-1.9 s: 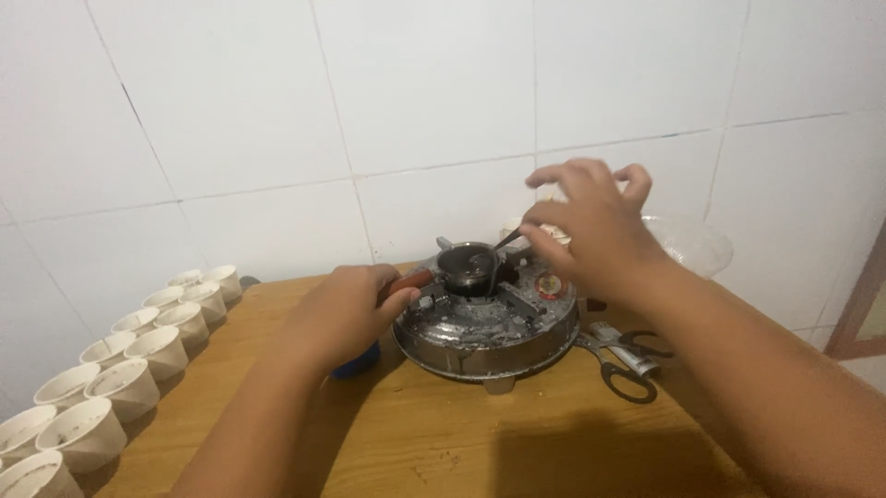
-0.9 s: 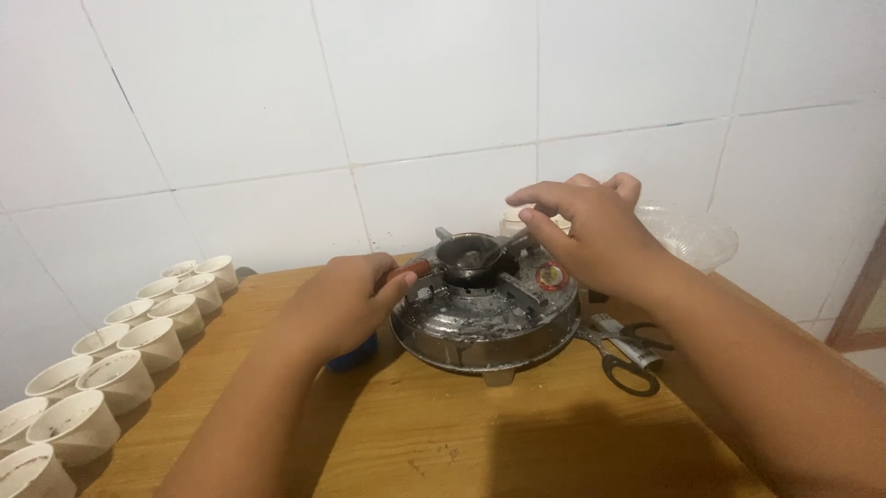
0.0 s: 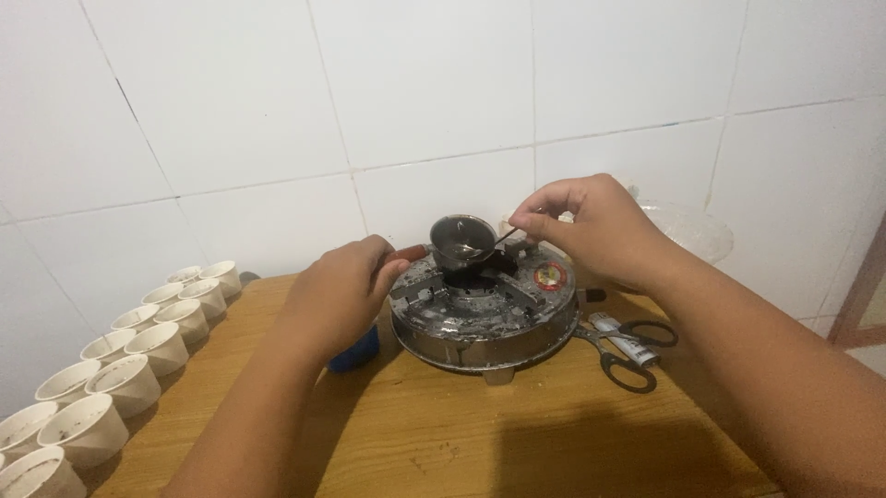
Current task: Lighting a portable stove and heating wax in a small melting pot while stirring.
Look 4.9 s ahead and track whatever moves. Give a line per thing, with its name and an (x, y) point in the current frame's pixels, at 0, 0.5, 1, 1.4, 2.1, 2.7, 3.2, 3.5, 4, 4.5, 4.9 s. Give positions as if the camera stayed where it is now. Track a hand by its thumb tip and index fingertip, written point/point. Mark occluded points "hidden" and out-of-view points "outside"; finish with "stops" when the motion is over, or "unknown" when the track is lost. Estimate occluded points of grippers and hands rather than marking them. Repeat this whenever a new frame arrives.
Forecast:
right hand: (522, 222)/(514, 223) (533, 197)/(523, 207) (529, 211)/(520, 209) (526, 201)/(514, 214) (532, 199)/(523, 201) (528, 215)/(521, 219) (519, 211)/(510, 211) (527, 214)/(516, 205) (531, 213)/(518, 212) (526, 209)/(515, 213) (520, 222)/(516, 220)

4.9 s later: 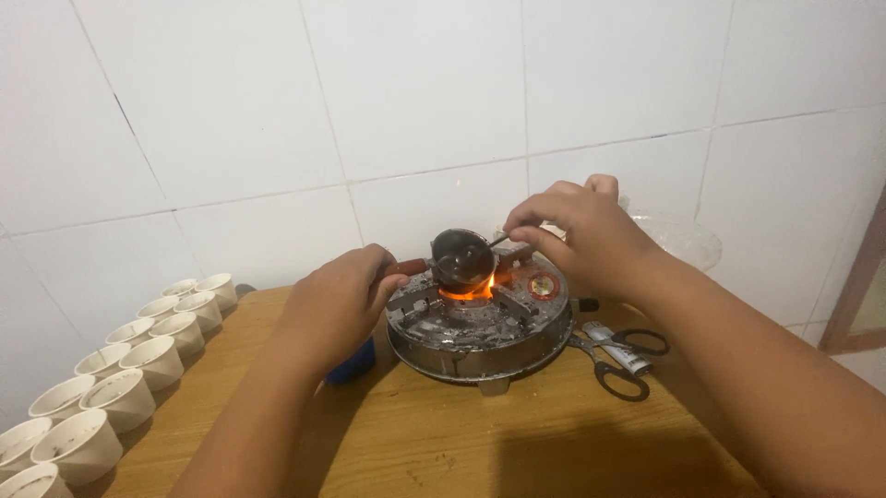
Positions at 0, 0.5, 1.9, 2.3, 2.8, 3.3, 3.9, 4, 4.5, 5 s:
left hand: (396, 276)/(387, 278) (396, 277)/(388, 280) (396, 278)/(387, 278) (394, 277)/(386, 277) (399, 282)/(383, 293) (396, 297)/(384, 300) (392, 303)/(391, 282) stops
right hand: (512, 234)/(509, 232) (499, 236)/(493, 244) (503, 234)/(494, 223) (525, 225)/(523, 224) (512, 228)/(511, 228) (515, 228)/(522, 240) (504, 242)/(510, 246) (509, 239)/(516, 243) (503, 241)/(505, 249) (511, 229)/(517, 246)

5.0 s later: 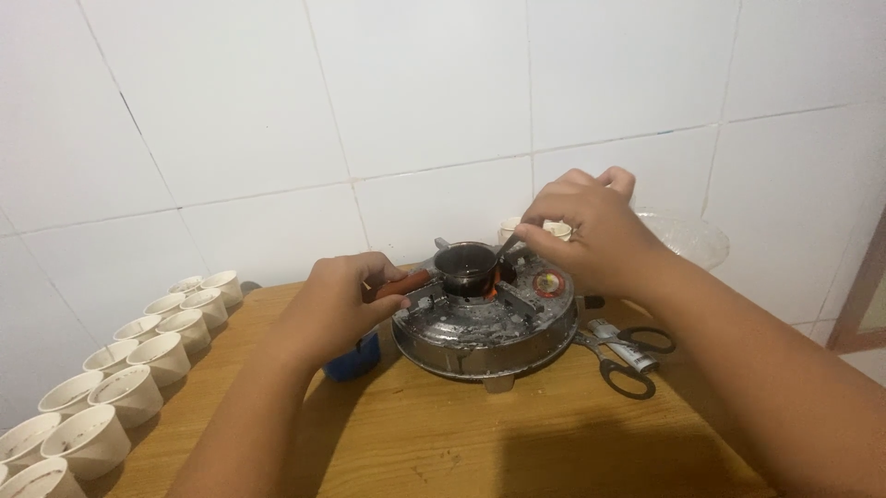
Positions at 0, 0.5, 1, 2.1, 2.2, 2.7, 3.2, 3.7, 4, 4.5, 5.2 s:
small metal melting pot with wooden handle: (464, 268) (463, 269) (464, 269) (464, 270) (464, 270) (463, 269) (464, 270) (464, 266) (466, 262) (463, 250) (469, 258)
thin metal stirring spoon: (505, 248) (505, 245) (497, 241) (496, 246) (493, 245) (507, 241) (505, 240) (509, 244) (507, 227) (514, 244) (508, 227)
left hand: (396, 302)/(396, 287) (395, 303)/(395, 285) (395, 302)/(395, 286) (401, 297)/(394, 281) (402, 296)/(394, 281) (401, 297)/(393, 286) (400, 294)/(394, 294) (400, 282)/(393, 288) stops
right hand: (517, 228)/(523, 245) (522, 224)/(533, 239) (516, 231)/(520, 241) (510, 230)/(508, 243) (511, 240)/(511, 244) (526, 221)/(528, 240) (525, 222)/(531, 243) (545, 216)/(532, 245) (539, 205)/(530, 229) (552, 225)/(550, 254) (546, 205)/(536, 236)

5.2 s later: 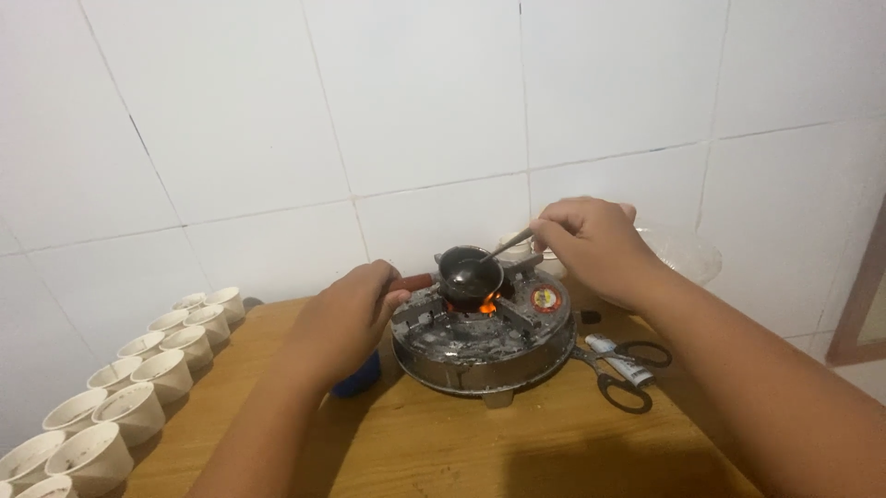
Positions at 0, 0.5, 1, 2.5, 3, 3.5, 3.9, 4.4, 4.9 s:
left hand: (402, 293)/(396, 294) (400, 292)/(391, 295) (399, 291)/(387, 296) (396, 284)/(378, 295) (395, 280)/(376, 292) stops
right hand: (541, 224)/(533, 253) (548, 223)/(551, 255) (545, 227)/(528, 253) (539, 227)/(529, 265) (592, 314)/(596, 318) (593, 314)/(589, 315) (591, 312)/(584, 310) (542, 231)/(529, 213) (511, 239)/(503, 232)

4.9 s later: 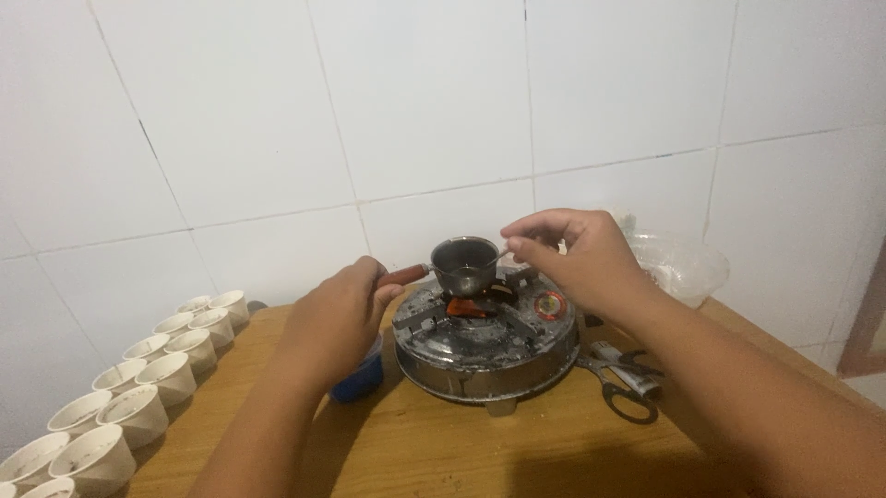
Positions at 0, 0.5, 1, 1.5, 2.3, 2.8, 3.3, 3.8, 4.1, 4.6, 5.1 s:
right hand: (514, 243)/(506, 237) (524, 235)/(523, 236) (521, 234)/(523, 248) (597, 310)/(599, 313) (600, 326)/(604, 319) (601, 328)/(599, 324) (607, 323)/(605, 318) (602, 324)/(600, 323) (604, 319)/(598, 321) (604, 318)/(596, 321) (512, 270)/(499, 237)

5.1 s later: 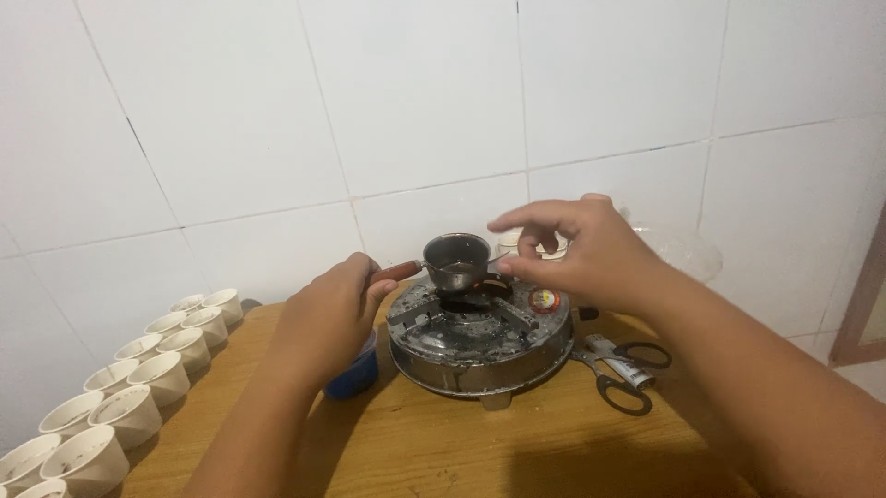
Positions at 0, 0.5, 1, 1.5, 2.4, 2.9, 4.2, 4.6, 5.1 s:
thin metal stirring spoon: (498, 257) (491, 249) (502, 245) (495, 251) (505, 253) (500, 256) (503, 239) (507, 260) (505, 236)
right hand: (506, 265)/(493, 232) (515, 243)/(505, 233) (526, 239)/(516, 236) (518, 244)/(508, 240) (528, 227)/(532, 243) (531, 237)/(534, 267) (527, 221)/(527, 241) (540, 236)/(539, 266) (531, 215)/(529, 235)

